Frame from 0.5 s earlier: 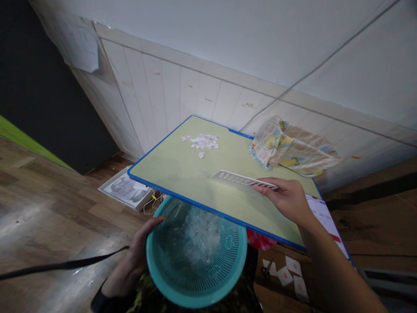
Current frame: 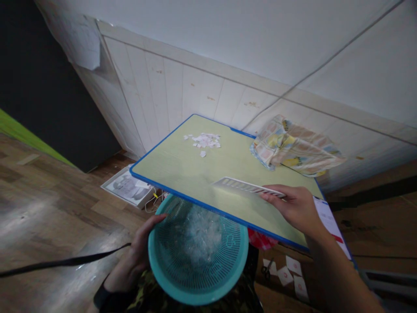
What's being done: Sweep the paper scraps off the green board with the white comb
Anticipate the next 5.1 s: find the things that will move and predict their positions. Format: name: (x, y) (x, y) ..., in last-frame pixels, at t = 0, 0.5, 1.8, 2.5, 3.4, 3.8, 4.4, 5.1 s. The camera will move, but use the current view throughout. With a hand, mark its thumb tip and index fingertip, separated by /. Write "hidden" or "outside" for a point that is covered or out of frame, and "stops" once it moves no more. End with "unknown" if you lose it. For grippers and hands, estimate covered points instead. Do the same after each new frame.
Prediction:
white plastic comb: (249, 189) (246, 201) (245, 181) (231, 176) (235, 170) (237, 178) (237, 179) (240, 176)
right hand: (262, 195)/(257, 193) (262, 209)/(255, 208) (259, 185)/(256, 182) (247, 181)/(242, 179) (248, 174)/(244, 172) (250, 181)/(245, 179) (251, 183)/(247, 182) (254, 179)/(252, 176)

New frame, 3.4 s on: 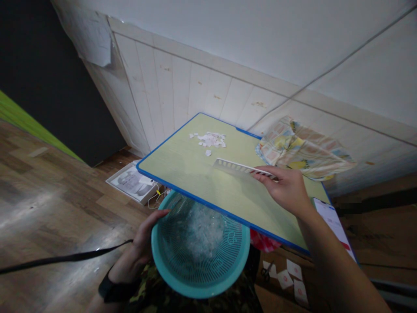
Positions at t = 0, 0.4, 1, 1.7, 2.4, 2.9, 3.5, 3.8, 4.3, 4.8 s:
white plastic comb: (242, 170) (244, 178) (243, 179) (247, 176) (234, 173) (229, 177) (231, 203) (236, 201) (256, 218) (244, 167)
right hand: (256, 175)/(251, 173) (257, 182)/(253, 180) (258, 184)/(254, 182) (261, 180)/(260, 177) (248, 179)/(245, 176) (241, 182)/(236, 180) (252, 210)/(242, 211) (255, 205)/(250, 206) (276, 232)/(267, 226) (257, 175)/(254, 172)

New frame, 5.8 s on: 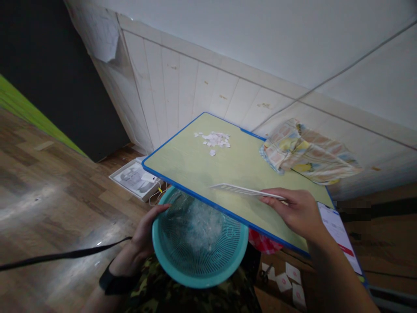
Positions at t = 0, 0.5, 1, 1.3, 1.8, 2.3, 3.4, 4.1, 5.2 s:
white plastic comb: (246, 191) (253, 212) (230, 157) (227, 158) (228, 191) (239, 180) (237, 151) (233, 151) (222, 159)
teal plastic basket: (200, 236) (201, 236) (194, 229) (193, 229) (195, 227) (194, 229) (192, 232) stops
left hand: (171, 208)/(175, 212) (171, 209)/(177, 212) (167, 204)/(168, 204) stops
right hand: (264, 198)/(258, 197) (275, 219)/(268, 218) (244, 164)/(240, 160) (238, 165)/(233, 162) (246, 198)/(237, 199) (255, 188)/(249, 186) (248, 152)/(245, 152) (244, 157)/(240, 156) (232, 165)/(227, 163)

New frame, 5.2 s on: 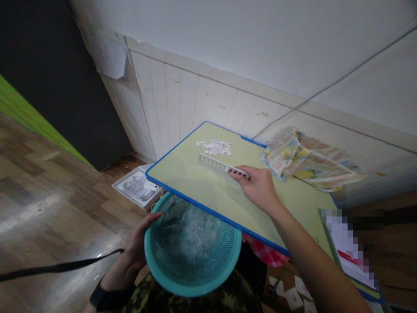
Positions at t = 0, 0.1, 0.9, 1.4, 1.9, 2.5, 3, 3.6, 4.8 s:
white plastic comb: (223, 168) (228, 175) (237, 178) (258, 194) (251, 193) (260, 194) (260, 195) (259, 195) (260, 208)
teal plastic basket: (193, 243) (192, 245) (197, 247) (198, 249) (197, 248) (199, 248) (200, 249) stops
left hand: (166, 216)/(171, 214) (165, 216)/(173, 212) (170, 218)/(178, 212) (171, 219)/(178, 212) (169, 218)/(178, 213) (171, 218)/(177, 221) (171, 219)/(177, 221) (171, 220)/(178, 222) (175, 222)/(177, 222)
right hand: (234, 174)/(229, 173) (240, 182)/(234, 181) (249, 184)/(243, 183) (272, 202)/(267, 199) (266, 202)/(260, 200) (277, 201)/(272, 200) (275, 203)/(270, 202) (276, 202)/(272, 201) (278, 218)/(272, 216)

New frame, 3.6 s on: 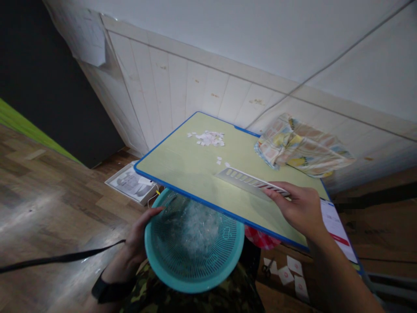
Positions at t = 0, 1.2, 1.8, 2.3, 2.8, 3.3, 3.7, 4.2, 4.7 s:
white plastic comb: (251, 183) (252, 196) (252, 215) (236, 171) (235, 181) (242, 195) (236, 191) (239, 197) (237, 205)
right hand: (267, 189)/(263, 188) (268, 204)/(263, 203) (276, 221)/(267, 220) (249, 179)/(243, 175) (250, 188)/(242, 187) (261, 203)/(254, 201) (254, 199)/(247, 198) (258, 203)/(251, 204) (258, 212)/(248, 214)

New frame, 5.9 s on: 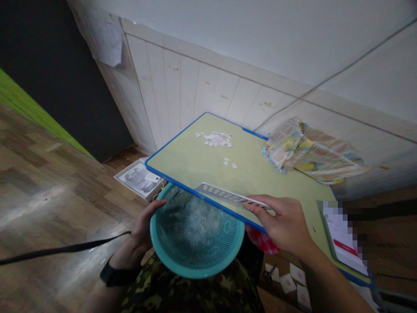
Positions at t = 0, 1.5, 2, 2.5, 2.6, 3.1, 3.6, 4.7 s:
white plastic comb: (231, 197) (263, 165) (246, 150) (246, 150) (246, 151) (245, 147) (246, 140) (235, 142)
teal plastic basket: (197, 230) (193, 238) (192, 237) (190, 235) stops
right hand: (250, 203)/(242, 204) (275, 171)/(273, 168) (257, 151)/(255, 149) (258, 153)/(255, 152) (257, 152)/(254, 152) (256, 147)/(255, 148) (256, 140)/(255, 141) (246, 142)/(243, 141)

